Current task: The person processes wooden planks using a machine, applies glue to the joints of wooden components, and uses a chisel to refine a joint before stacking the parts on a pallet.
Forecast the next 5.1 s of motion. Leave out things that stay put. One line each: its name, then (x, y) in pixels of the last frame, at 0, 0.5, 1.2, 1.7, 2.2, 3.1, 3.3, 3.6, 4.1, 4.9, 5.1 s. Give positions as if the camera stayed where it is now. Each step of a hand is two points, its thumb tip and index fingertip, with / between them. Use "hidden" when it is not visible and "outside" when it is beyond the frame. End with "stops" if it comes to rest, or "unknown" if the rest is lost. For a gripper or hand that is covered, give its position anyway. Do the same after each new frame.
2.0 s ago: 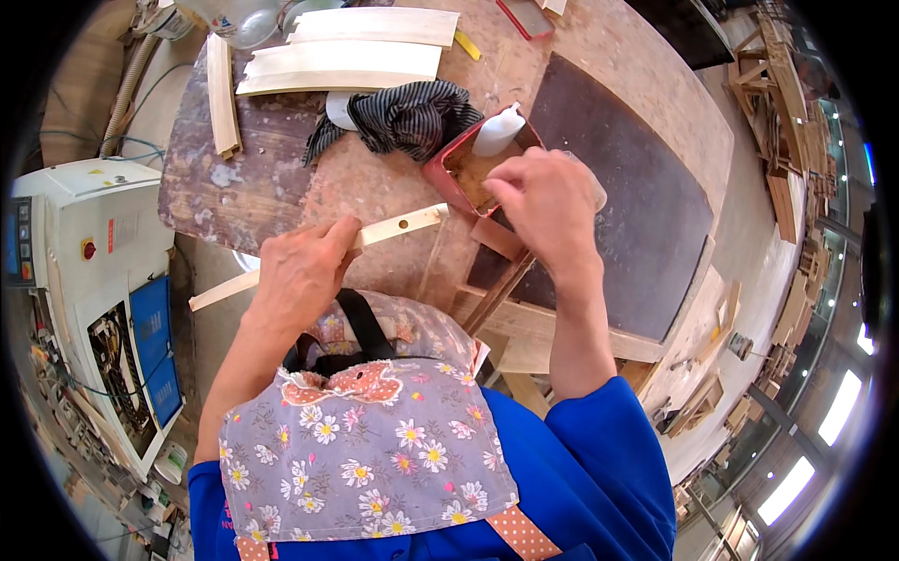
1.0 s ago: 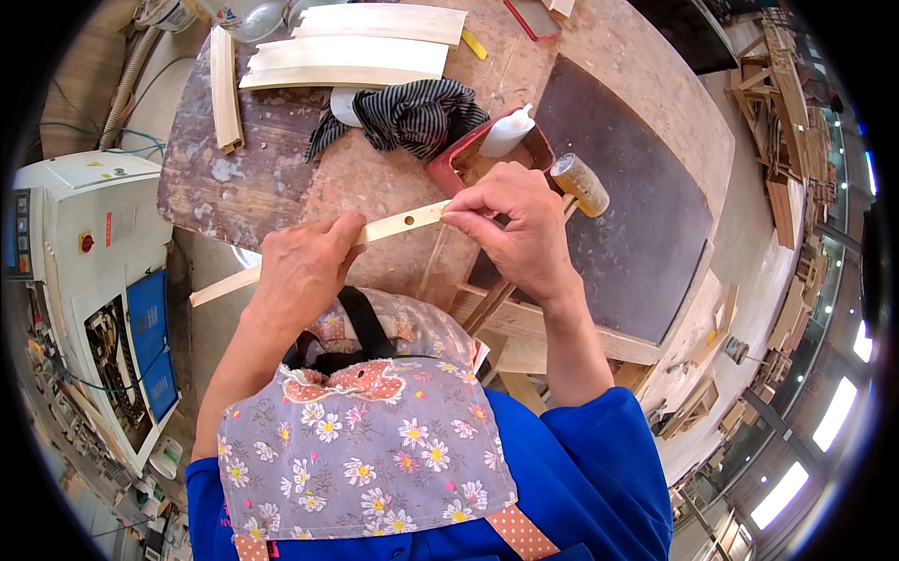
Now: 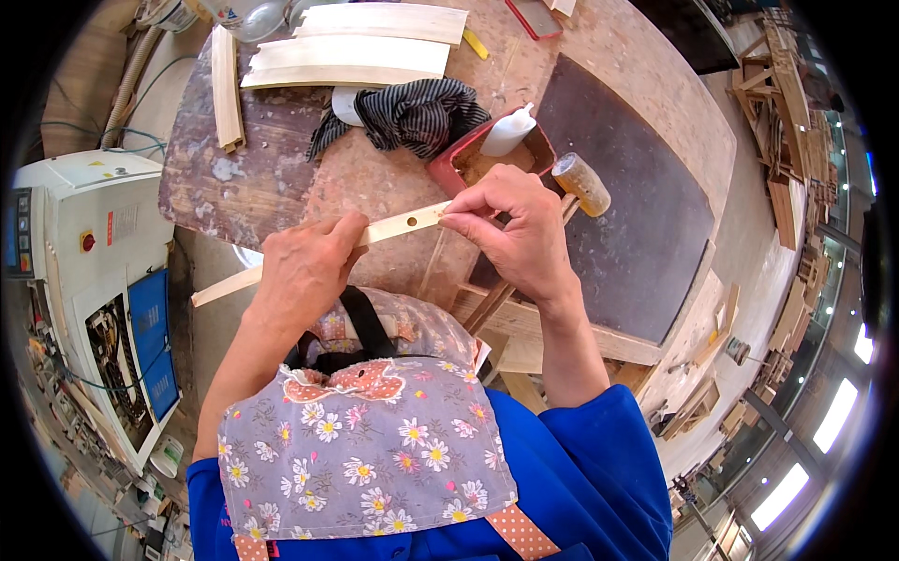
short dovetailed wooden board: (330, 245) (328, 247) (329, 248) (327, 248) (326, 248) (324, 250) (324, 249) (317, 249) (306, 249) stops
white plastic glue bottle: (508, 132) (508, 132) (508, 132) (508, 132) (508, 132) (508, 132) (505, 135) (548, 135) (469, 261) (465, 266) (465, 267)
right hand: (451, 220)/(455, 213) (459, 206)/(463, 205) (442, 212)/(452, 211) (437, 215)/(450, 215) (437, 217)/(449, 214) (528, 147)/(545, 130) (508, 148)/(523, 122) (529, 143)/(544, 124) (463, 266)/(467, 248) (454, 268)/(464, 256) (455, 265)/(463, 255)

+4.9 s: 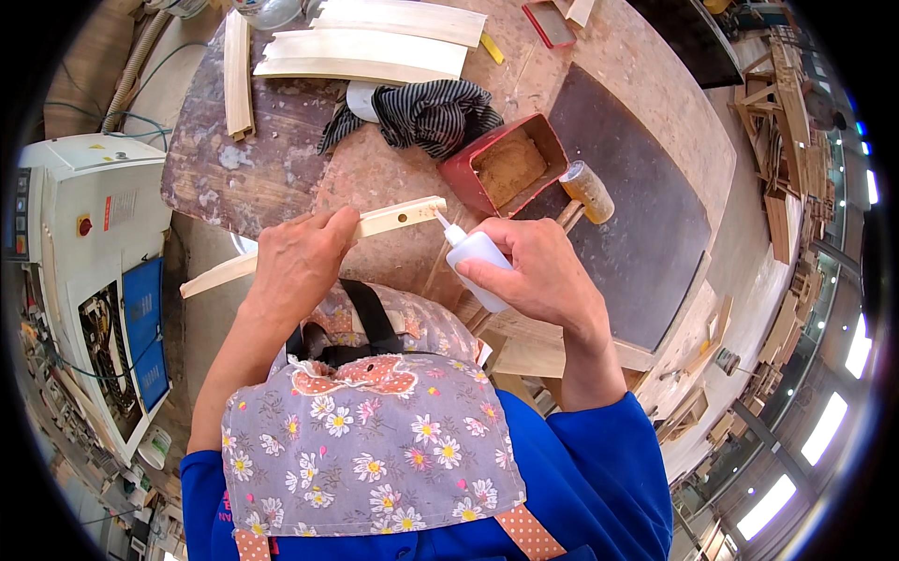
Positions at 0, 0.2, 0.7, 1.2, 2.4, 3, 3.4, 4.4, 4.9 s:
short dovetailed wooden board: (317, 240) (318, 240) (312, 243) (300, 238) (293, 227) (268, 191) (291, 236) (309, 279) (303, 305)
white plastic glue bottle: (479, 265) (479, 265) (551, 153) (529, 152) stops
left hand: (343, 240)/(342, 229) (344, 242)/(343, 227) (348, 239)/(353, 230) (356, 251)/(365, 230) (212, 219)/(214, 211) (194, 211)/(196, 206) (215, 220)/(226, 214) (304, 294)/(293, 274) (311, 310)/(308, 300)
right hand: (467, 266)/(476, 255) (469, 263)/(476, 254) (556, 161)/(565, 145) (554, 228)/(557, 215) (382, 284)/(387, 198) (417, 229)/(427, 183) (372, 260)/(363, 230) (376, 265)/(379, 247) (392, 261)/(389, 249)

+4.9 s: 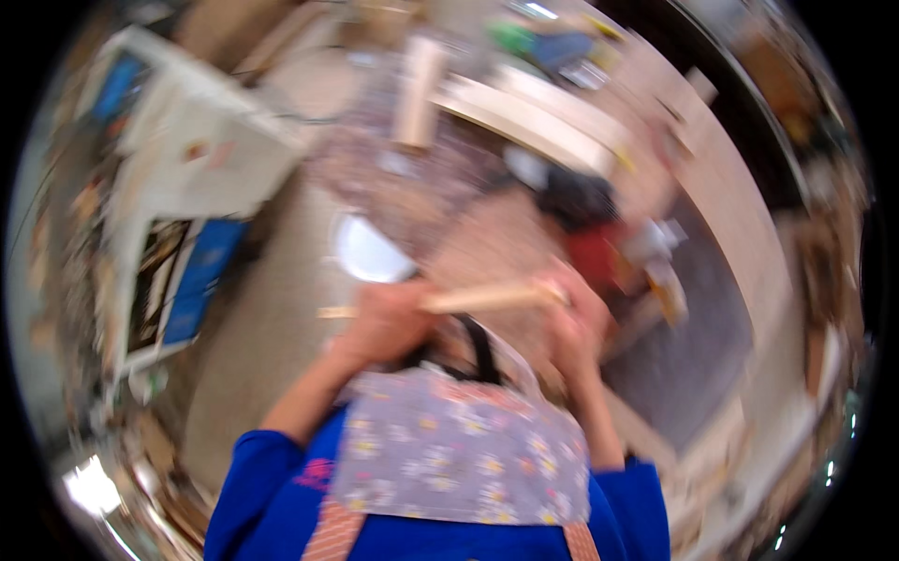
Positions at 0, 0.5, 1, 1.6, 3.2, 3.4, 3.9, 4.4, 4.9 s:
short dovetailed wooden board: (442, 302) (417, 324) (297, 330) (244, 316) (149, 372) (145, 379) (133, 374) (108, 365) (105, 351)
long pale wooden plank: hidden (101, 272) (101, 272) (101, 272) (101, 272) (101, 270) (98, 282) (85, 312) (101, 292)
left hand: (440, 310)/(441, 301) (427, 331)/(416, 323) (299, 337)/(295, 328) (239, 324)/(240, 313) (149, 380)/(151, 381) (146, 388)/(147, 389) (132, 382)/(133, 382) (107, 374)/(107, 370) (103, 361)/(103, 357)
right hand: (543, 292)/(538, 285) (525, 284)/(513, 294) (339, 296)/(355, 303) (258, 269)/(282, 279) (121, 286)/(135, 283) (122, 281)/(132, 281) (121, 287)/(130, 279) (110, 299)/(111, 290) (118, 259)/(112, 254)

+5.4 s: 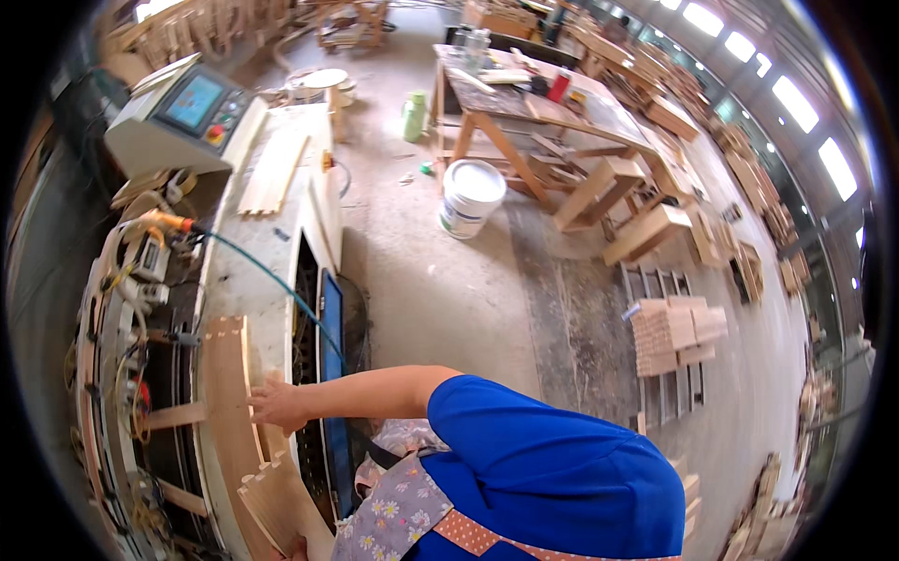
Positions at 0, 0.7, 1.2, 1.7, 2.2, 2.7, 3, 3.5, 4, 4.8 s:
short dovetailed wooden board: (288, 512) (298, 473) (321, 421) (360, 386) (354, 396) (267, 438) (234, 438) (234, 439) (228, 429) (225, 430)
long pale wooden plank: (232, 428) (234, 453) (234, 453) (249, 469) (250, 458) stops
wide steel chisel: hidden hidden hidden outside outside outside outside (182, 469) (176, 378) (222, 328)
left hand: (303, 542)/(293, 543) (305, 490)/(290, 485) (330, 435)/(315, 436) (287, 469)/(237, 455) (217, 528)/(205, 527) outside outside (231, 505)/(227, 495) (214, 424)/(198, 422) (233, 421)/(216, 414)
right hand: (291, 437)/(254, 420) (301, 397)/(289, 398) (337, 370)/(326, 359) (397, 324)/(386, 314) (391, 329)/(379, 317) (286, 371)/(282, 366) (238, 377)/(231, 369) (233, 383)/(211, 371) (226, 376)/(214, 360) (246, 332)/(254, 343)

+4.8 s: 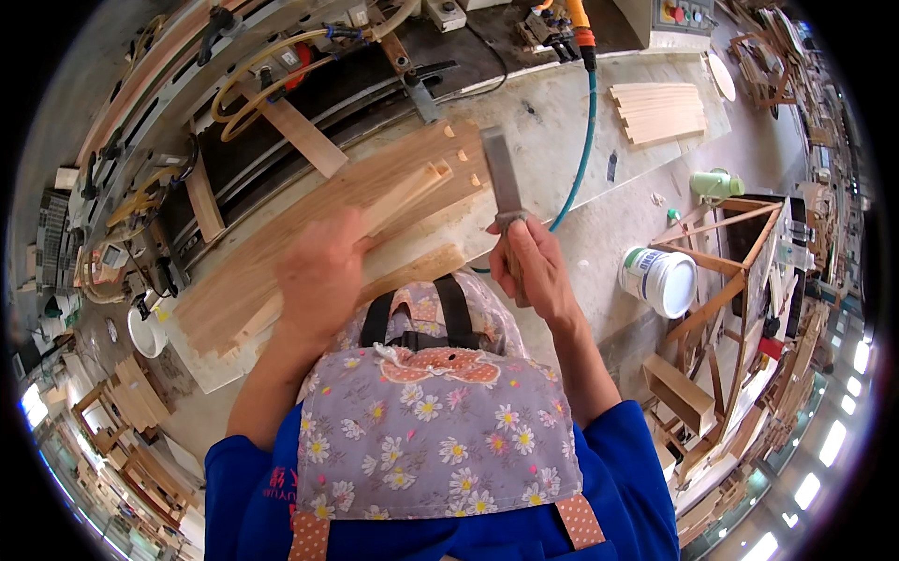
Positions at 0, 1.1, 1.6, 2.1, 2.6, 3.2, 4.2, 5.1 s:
wide steel chisel: (510, 215) (481, 233) (494, 232) (490, 236) (502, 238) (498, 249) (489, 247) (510, 238)
left hand: (365, 245)/(357, 221) (351, 242)/(360, 223) (353, 238)/(355, 221) (355, 239)/(361, 223) (348, 253)/(363, 230) (351, 252)/(363, 229) (360, 243)/(360, 228) (347, 253)/(365, 227)
right hand: (508, 223)/(492, 231) (473, 242)/(482, 274) (487, 243)/(485, 268) (477, 250)/(493, 263) (498, 245)/(490, 274) (494, 249)/(486, 288) (483, 258)/(486, 285) (498, 253)/(505, 289)

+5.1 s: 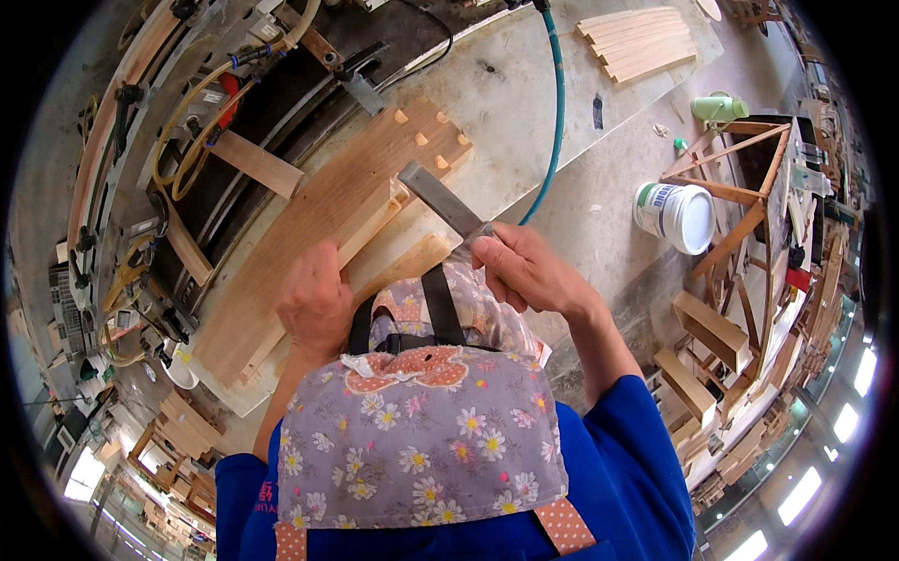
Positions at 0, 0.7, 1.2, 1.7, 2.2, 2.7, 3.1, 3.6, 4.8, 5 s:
wide steel chisel: (478, 233) (481, 242) (463, 226) (457, 241) (471, 234) (466, 245) (466, 245) (471, 245) (462, 248) (458, 251)
right hand: (473, 246)/(491, 281) (480, 250)/(504, 277) (462, 238)/(483, 251) (454, 250)/(472, 274) (467, 245)/(492, 254) (461, 257)/(489, 266) (468, 251)/(482, 287) (468, 255)/(488, 263) (453, 259)/(475, 266) (457, 261)/(465, 292)

